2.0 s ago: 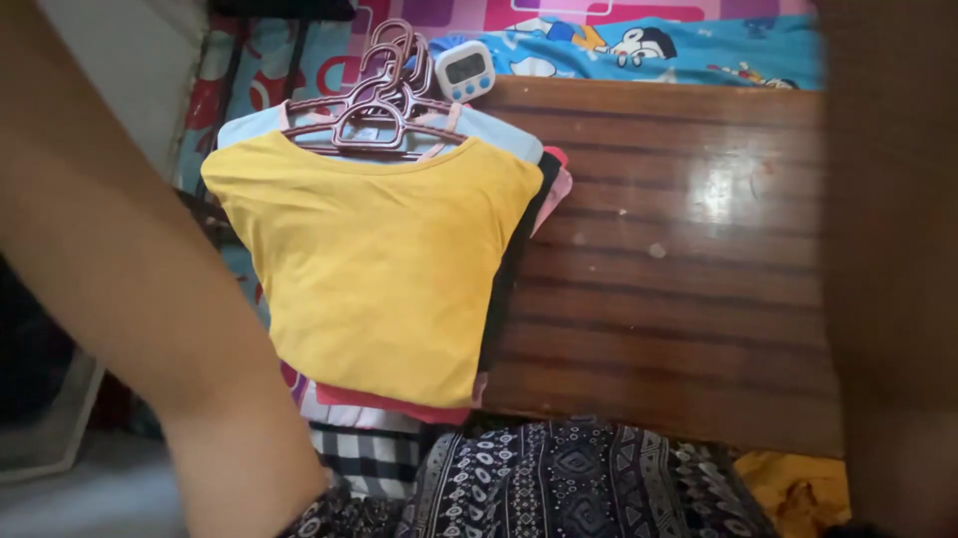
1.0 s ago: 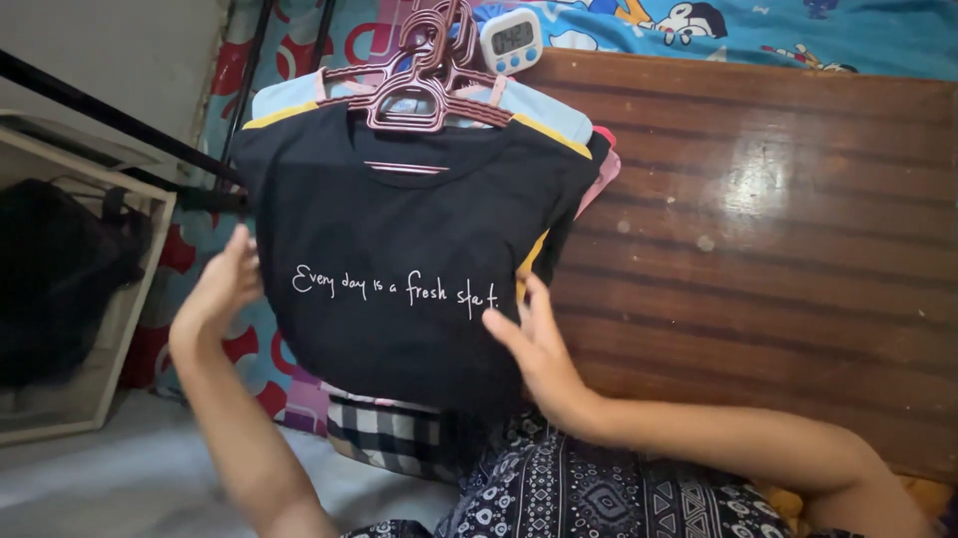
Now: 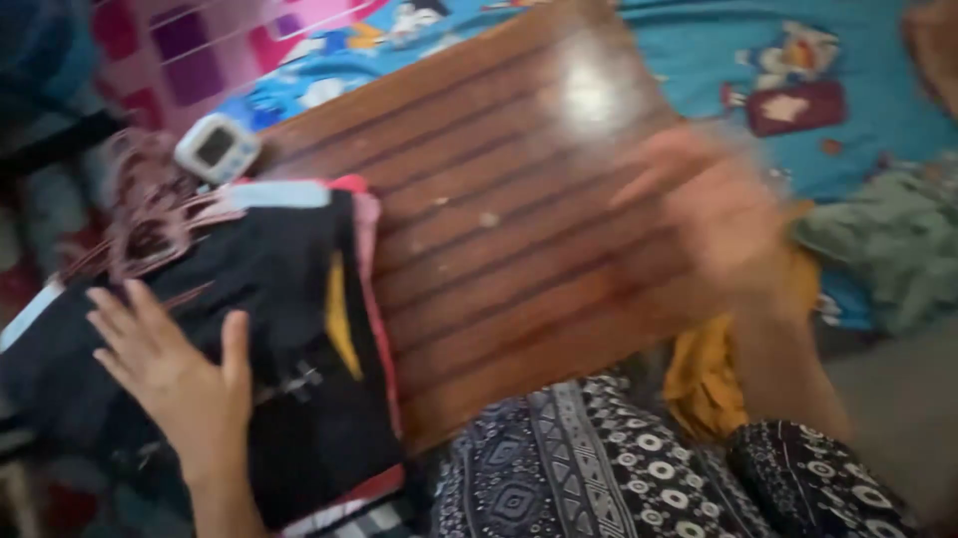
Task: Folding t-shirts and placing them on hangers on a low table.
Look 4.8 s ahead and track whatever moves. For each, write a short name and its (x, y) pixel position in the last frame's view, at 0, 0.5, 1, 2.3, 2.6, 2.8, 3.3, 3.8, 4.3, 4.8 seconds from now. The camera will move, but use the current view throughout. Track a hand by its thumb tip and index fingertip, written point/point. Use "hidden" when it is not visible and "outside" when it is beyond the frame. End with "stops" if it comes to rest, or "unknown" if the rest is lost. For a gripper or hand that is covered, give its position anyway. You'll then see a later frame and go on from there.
black lettered t-shirt on a hanger: (239, 359) (188, 370) stops
mustard long-sleeved shirt: (711, 366) (761, 347) (703, 324) (520, 301) (504, 315) (523, 330) (445, 186) (519, 145) (596, 178) (621, 183)
brown plastic hanger: hidden (759, 190) (759, 190) (894, 220) (877, 103) (797, 69) (807, 115) outside (775, 214) (907, 118)
left hand: (233, 311)/(121, 286) (311, 284)/(250, 243) (600, 333)/(609, 322) (427, 277)/(410, 202) (426, 248)/(433, 208) (466, 293)/(457, 284) outside (527, 81)/(528, 24) (418, 74)/(401, 56) (466, 123)/(484, 108)
right hand: (685, 184)/(654, 159) (881, 339)/(870, 339) (738, 398)/(678, 339) (907, 270)/(912, 279) (897, 210)/(886, 219) (839, 178)/(829, 164) (898, 143)/(866, 171) (629, 113)/(683, 111) (825, 110)/(850, 74) (841, 142)/(893, 80)

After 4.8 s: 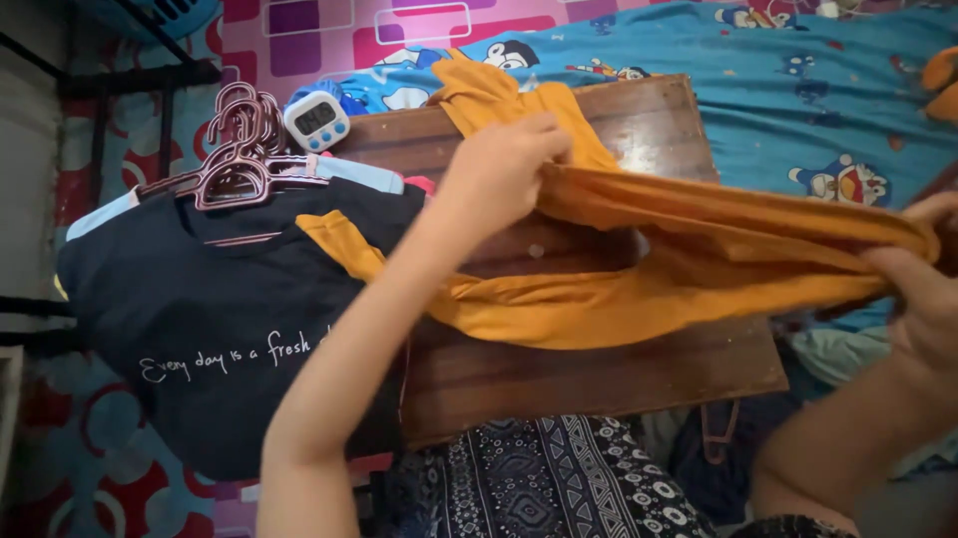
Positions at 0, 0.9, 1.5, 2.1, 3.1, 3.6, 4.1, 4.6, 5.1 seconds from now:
mustard long-sleeved shirt: (674, 239) (568, 207) (536, 161) (614, 169) hidden hidden (772, 283) (568, 253) (545, 265)
brown plastic hanger: (940, 239) (846, 108) (715, 111) (775, 130) hidden hidden hidden (348, 227) (318, 249)
left hand: (534, 159)/(554, 150) (584, 69)/(567, 110) (435, 25)/(417, 15) (471, 51)/(454, 34) unknown
right hand: (876, 248)/(932, 202) (950, 91)/(897, 120) (740, 136)/(724, 151) (798, 163)/(789, 171) unknown

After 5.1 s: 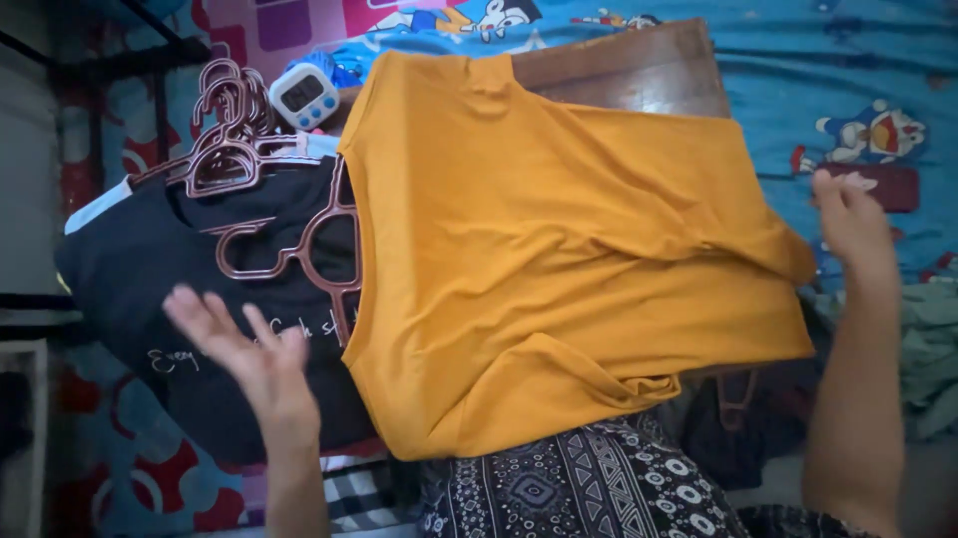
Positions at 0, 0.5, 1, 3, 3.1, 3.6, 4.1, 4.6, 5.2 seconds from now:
mustard long-sleeved shirt: (561, 247) (571, 244) (552, 231) (560, 256) (564, 234) (569, 225) (556, 225) (572, 240) (568, 253)
left hand: (262, 313)/(204, 282) (463, 207)/(422, 142) (460, 446)/(473, 395) (400, 414)/(410, 410) (410, 345)/(424, 338) (397, 327)/(413, 313) (396, 355)/(398, 339) (398, 368)/(380, 347) (365, 321)/(359, 300)
right hand: (812, 171)/(816, 184) (801, 104)/(805, 103) (817, 311)/(803, 326) unknown

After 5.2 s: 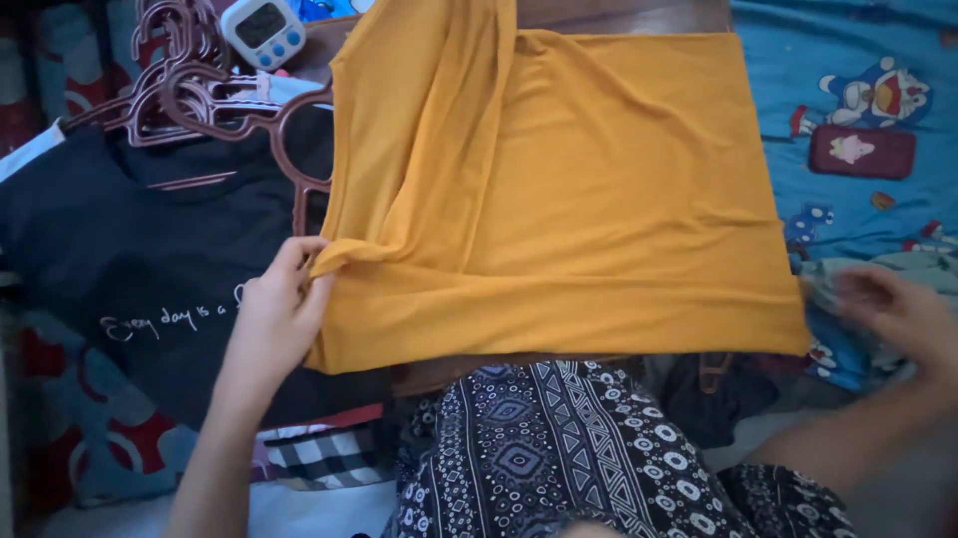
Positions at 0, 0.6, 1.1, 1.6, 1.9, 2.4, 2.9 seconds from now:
left hand: (330, 271)/(323, 248) (337, 264)/(336, 251) (336, 257)/(339, 248) (330, 279)/(330, 252) (344, 323)/(333, 306) (360, 335)/(339, 314) (330, 187)/(276, 163)
right hand: (846, 302)/(849, 279) (450, 146)/(416, 123) (602, 112)/(590, 78) unknown

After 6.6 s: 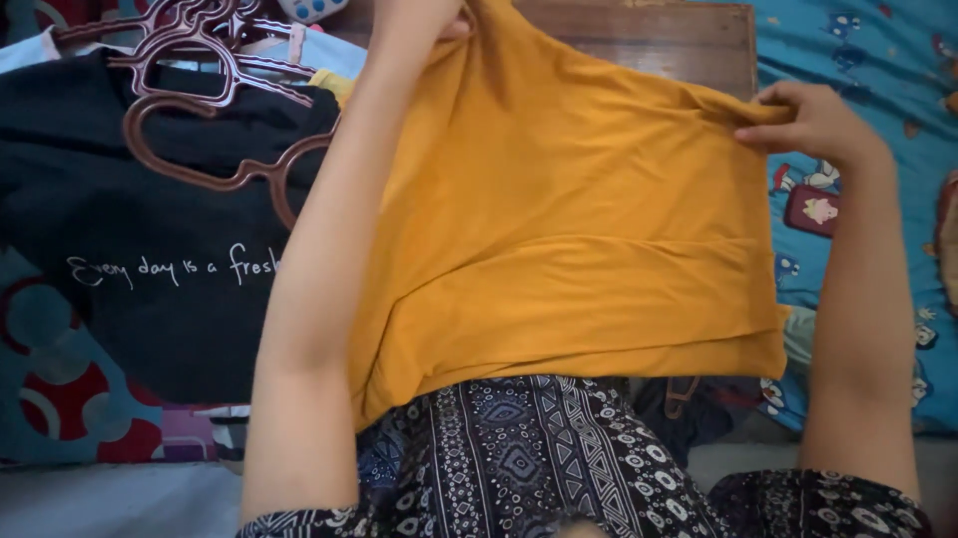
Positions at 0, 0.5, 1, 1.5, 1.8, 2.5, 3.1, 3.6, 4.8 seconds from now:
mustard long-sleeved shirt: (561, 224) (539, 219) (548, 224) (552, 224) (545, 217) (541, 234) (541, 228) (542, 238) (558, 246)
brown plastic hanger: (287, 176) (287, 176) (287, 176) (287, 176) (287, 176) (287, 176) (287, 176) (287, 176) (297, 230)
right hand: (739, 137)/(748, 110) (775, 158)/(778, 151) (481, 32)/(483, 22) (454, 19)/(462, 9) unknown

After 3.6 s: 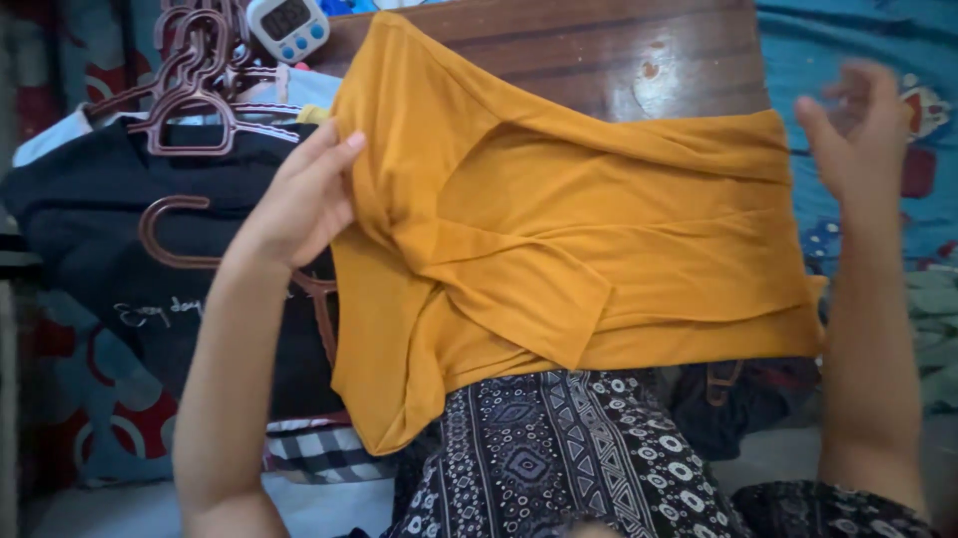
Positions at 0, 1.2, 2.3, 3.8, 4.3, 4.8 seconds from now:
mustard long-sleeved shirt: (561, 239) (578, 248) (576, 235) (556, 235) (567, 235) (567, 242)
brown plastic hanger: (299, 276) (316, 277) (343, 264) stops
left hand: (358, 139)/(377, 110) (338, 215)/(310, 215) (421, 72)/(370, 70) (361, 94)/(349, 55) (348, 177)/(347, 82) (348, 195)/(331, 110)
right hand: (789, 120)/(828, 89) (427, 81)/(457, 96) (667, 111)/(677, 100) (809, 114)/(790, 140) (850, 120)/(864, 115) (802, 109)/(801, 104)

